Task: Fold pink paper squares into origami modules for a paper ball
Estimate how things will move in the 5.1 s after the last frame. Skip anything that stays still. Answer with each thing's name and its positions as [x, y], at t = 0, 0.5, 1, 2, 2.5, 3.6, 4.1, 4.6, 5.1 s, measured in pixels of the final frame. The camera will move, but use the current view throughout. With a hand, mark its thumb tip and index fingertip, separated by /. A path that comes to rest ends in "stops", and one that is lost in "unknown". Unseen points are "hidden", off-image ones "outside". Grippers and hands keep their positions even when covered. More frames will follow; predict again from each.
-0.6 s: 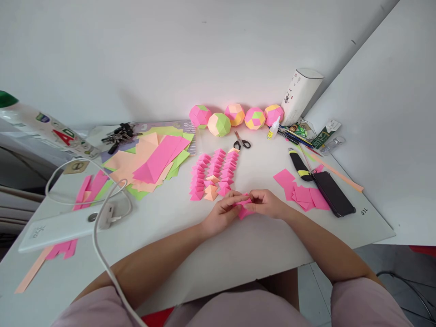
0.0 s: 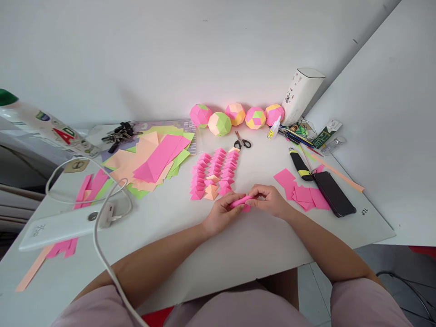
pink origami paper piece: [243, 203] [244, 203] [245, 205] [246, 206] [245, 203] [248, 207] [249, 209] [250, 207] [245, 212]
left hand: [244, 204]/[248, 197] [244, 204]/[251, 201] [243, 204]/[250, 197] [242, 203]/[250, 200] [243, 201]/[245, 201] [245, 203]/[243, 203] [244, 201]/[241, 206] [236, 195]/[234, 201] [244, 204]/[239, 209]

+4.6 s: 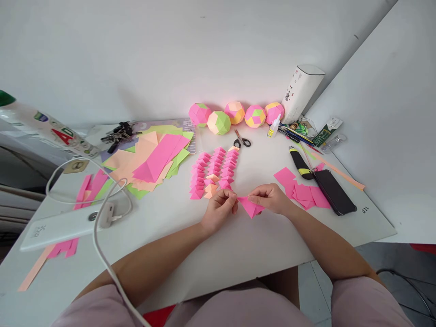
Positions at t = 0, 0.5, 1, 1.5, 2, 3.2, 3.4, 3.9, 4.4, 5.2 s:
pink origami paper piece: [250, 206] [245, 211] [245, 203] [246, 209] [246, 202] [243, 206] stops
left hand: [236, 194]/[234, 200] [244, 203]/[239, 209] [239, 198]/[235, 203] [243, 201]/[238, 206] [238, 196]/[234, 197] [242, 202]/[244, 194] [243, 203]/[244, 193] [243, 203]/[242, 192] [242, 201]/[240, 191] [243, 202]/[241, 204]
right hand: [250, 198]/[249, 202] [247, 205]/[248, 208] [253, 194]/[253, 194] [250, 204]/[252, 207] [249, 196]/[247, 197] [248, 199]/[244, 198] [248, 200]/[244, 198] [247, 201]/[243, 198] [247, 201]/[241, 198] [246, 203]/[242, 203]

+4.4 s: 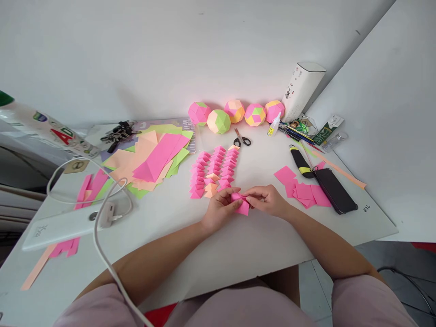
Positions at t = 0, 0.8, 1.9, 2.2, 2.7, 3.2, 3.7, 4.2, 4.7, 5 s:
left hand: [242, 200]/[240, 190] [243, 201]/[242, 203] [243, 202]/[247, 202] [243, 201]/[248, 200] [242, 202]/[249, 200] [242, 202]/[247, 200] [242, 201]/[245, 202] [242, 201]/[245, 201] [243, 200]/[242, 204] [244, 200]/[234, 207]
right hand: [247, 200]/[241, 197] [246, 202]/[243, 202] [248, 202]/[250, 203] [246, 202]/[250, 201] [245, 200]/[247, 200] [246, 201]/[248, 201] [245, 201]/[244, 202] [245, 201]/[245, 202] [246, 202]/[250, 204] [246, 201]/[251, 203]

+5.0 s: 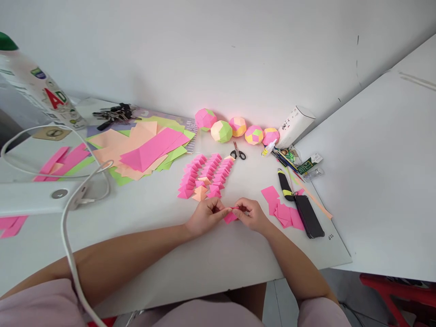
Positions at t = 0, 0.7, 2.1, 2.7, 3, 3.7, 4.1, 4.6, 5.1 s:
pink origami paper piece: [232, 215] [234, 200] [230, 208] [229, 209] [229, 210] [228, 208] [228, 206] [229, 208] [231, 210]
left hand: [231, 209]/[219, 214] [229, 202]/[224, 208] [232, 209]/[231, 203] [232, 209]/[233, 205] [232, 210]/[233, 204] [232, 208]/[230, 203] [233, 208]/[229, 206] [233, 209]/[229, 211] [232, 210]/[230, 211]
right hand: [233, 211]/[236, 214] [233, 209]/[235, 207] [234, 208]/[232, 204] [234, 209]/[232, 207] [234, 209]/[232, 207] [235, 209]/[230, 206] [233, 211]/[227, 207] [233, 211]/[230, 208] [233, 210]/[232, 211]

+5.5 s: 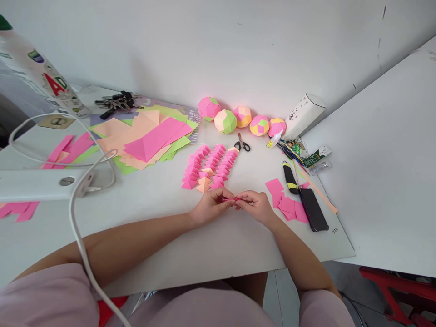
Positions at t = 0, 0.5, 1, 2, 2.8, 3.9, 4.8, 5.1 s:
left hand: [237, 202]/[234, 203] [236, 203]/[234, 204] [236, 203]/[232, 205] [232, 191]/[223, 207] [233, 192]/[227, 203] [233, 192]/[227, 201] [236, 198]/[237, 202] [236, 202]/[238, 203]
right hand: [236, 201]/[236, 202] [236, 202]/[237, 203] [236, 203]/[237, 204] [244, 196]/[242, 199] [236, 205]/[236, 196] [241, 204]/[231, 199] [236, 200]/[235, 204] [235, 199]/[237, 202]

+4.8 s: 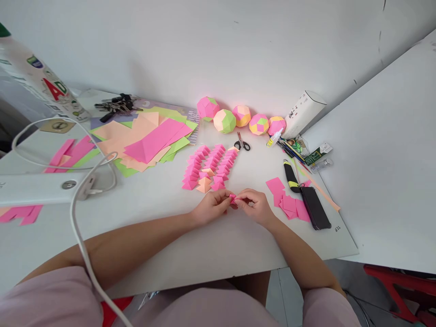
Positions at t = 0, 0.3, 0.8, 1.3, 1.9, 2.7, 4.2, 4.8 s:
left hand: [236, 198]/[237, 202] [237, 202]/[239, 203] [236, 199]/[239, 203] [235, 199]/[238, 202] [236, 201]/[239, 202] [237, 201]/[230, 207] [234, 192]/[234, 201] [235, 198]/[243, 197]

